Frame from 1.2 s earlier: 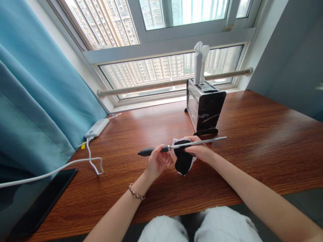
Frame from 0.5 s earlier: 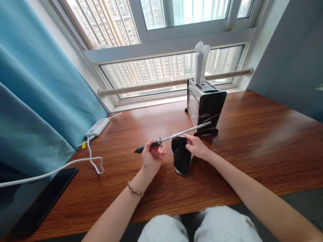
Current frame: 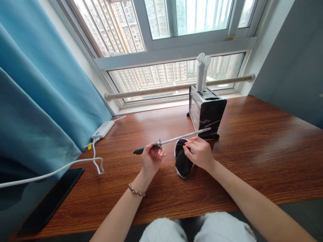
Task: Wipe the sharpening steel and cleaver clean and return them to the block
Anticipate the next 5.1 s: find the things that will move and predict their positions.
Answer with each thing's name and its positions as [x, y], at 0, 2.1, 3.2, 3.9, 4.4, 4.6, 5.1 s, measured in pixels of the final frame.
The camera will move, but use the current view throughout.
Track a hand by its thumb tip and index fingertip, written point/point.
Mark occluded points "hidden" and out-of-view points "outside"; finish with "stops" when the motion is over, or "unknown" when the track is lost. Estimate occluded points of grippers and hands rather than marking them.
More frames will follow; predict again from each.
black-handled sharpening steel: [167, 142] [241, 20] [208, 67] [206, 77] stops
right hand: [186, 148]/[185, 149] [245, 6]/[248, 0] [205, 74]/[204, 72] [208, 84]/[208, 78] [196, 146]/[192, 148] [195, 146]/[194, 149] [193, 146]/[195, 152]

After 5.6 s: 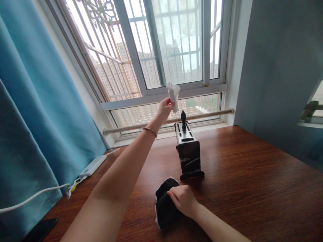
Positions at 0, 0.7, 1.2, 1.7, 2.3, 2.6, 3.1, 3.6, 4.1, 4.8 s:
black and white cloth: [167, 202] [169, 203] [178, 203] [135, 227] [171, 209] [181, 211] [189, 202] [215, 191] [181, 237] [172, 227]
cleaver with white-wrapped handle: [175, 106] [113, 149] [111, 203] [129, 231] [137, 229] [151, 228] [166, 229] [176, 218] [170, 201] [173, 196]
left hand: [176, 103]/[177, 101] [67, 134]/[72, 127] [55, 219]/[68, 205] outside/[96, 236] [123, 233]/[117, 233] outside/[141, 225] outside outside outside outside
right hand: [170, 192]/[174, 198] [175, 192]/[176, 187] [180, 189]/[177, 188] outside [164, 225]/[154, 207] [178, 229]/[165, 216] [189, 221]/[175, 213] [223, 200]/[219, 187] [188, 206]/[174, 211] [168, 226]/[168, 218]

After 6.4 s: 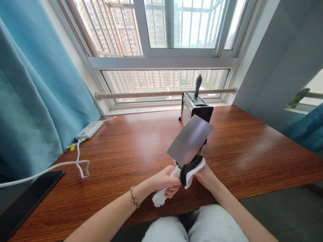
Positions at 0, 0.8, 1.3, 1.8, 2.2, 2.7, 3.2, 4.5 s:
black and white cloth: [191, 170] [191, 170] [218, 157] [233, 154] [188, 168] [200, 161] [217, 153] hidden
cleaver with white-wrapped handle: [187, 147] [189, 148] [194, 162] [193, 167] [204, 159] [187, 167] [191, 168] [195, 161]
left hand: [181, 184]/[175, 183] [186, 186]/[182, 184] [183, 190]/[177, 189] [180, 195]/[176, 194] [181, 192]/[178, 189] [180, 193]/[177, 191] [179, 197]/[176, 193] [172, 172]/[172, 171]
right hand: [186, 172]/[184, 162] [187, 171]/[187, 164] [215, 152]/[218, 149] [223, 157]/[226, 147] [192, 176]/[182, 164] [198, 170]/[194, 157] [211, 159]/[212, 158] unknown

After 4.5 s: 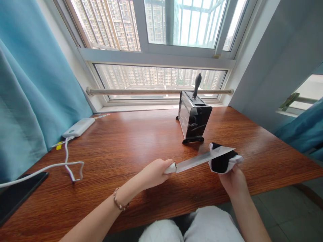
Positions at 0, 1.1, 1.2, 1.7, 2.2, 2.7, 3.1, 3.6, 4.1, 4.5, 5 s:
black and white cloth: hidden [227, 166] [227, 166] [229, 164] [213, 157] [198, 154] [236, 153] [180, 165] [180, 169] [186, 175] [213, 160]
cleaver with white-wrapped handle: [193, 162] [190, 164] [190, 164] [190, 166] [187, 166] [184, 168] [189, 162] [199, 157] [198, 155] [195, 155] [188, 164]
left hand: [169, 173]/[169, 172] [166, 163]/[165, 162] [166, 164]/[166, 163] [176, 170]/[166, 167] [173, 166]/[167, 168] [173, 166]/[168, 167] [172, 165]/[168, 167] [170, 166]/[170, 165] [168, 165]/[169, 167] [173, 164]/[169, 168] [173, 165]/[168, 168]

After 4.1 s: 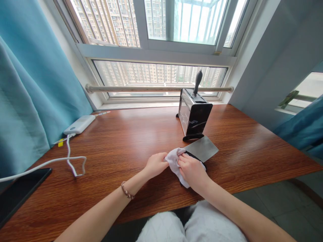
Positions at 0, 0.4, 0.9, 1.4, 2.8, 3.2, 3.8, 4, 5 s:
black and white cloth: [181, 165] [187, 170] [212, 156] [185, 161] [188, 156] [189, 156] [190, 156] [191, 156] [207, 146]
cleaver with white-wrapped handle: [198, 151] [195, 151] [189, 159] [206, 153] [192, 166] [192, 167] [191, 168] [191, 168] [191, 164]
left hand: [169, 161]/[170, 162] [174, 160]/[169, 163] [174, 160]/[168, 163] [172, 162]/[172, 161] [175, 163]/[171, 162] stops
right hand: [181, 166]/[176, 163] [193, 169]/[185, 167] [218, 155]/[217, 151] [183, 164]/[176, 156] [178, 155]/[180, 158] [180, 155]/[182, 157] [180, 153]/[183, 157] [181, 153]/[184, 157] [205, 139]/[206, 147]

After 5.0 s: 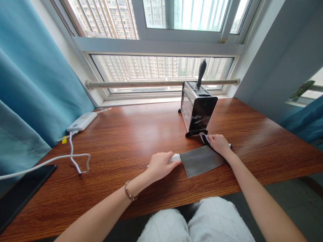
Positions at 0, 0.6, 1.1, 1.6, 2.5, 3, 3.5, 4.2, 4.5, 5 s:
black and white cloth: [211, 142] [219, 146] [231, 159] [244, 167] [206, 179] [243, 156] [224, 155] [194, 154] [195, 153] [207, 150]
cleaver with white-wrapped handle: [195, 161] [194, 160] [194, 152] [195, 151] [194, 153] [194, 153] [195, 157] [212, 151] [212, 151] [189, 162]
right hand: [209, 135]/[210, 143] [219, 139]/[218, 148] [229, 150]/[229, 158] [250, 166]/[243, 158] [203, 192]/[198, 183] [247, 162]/[243, 156] unknown

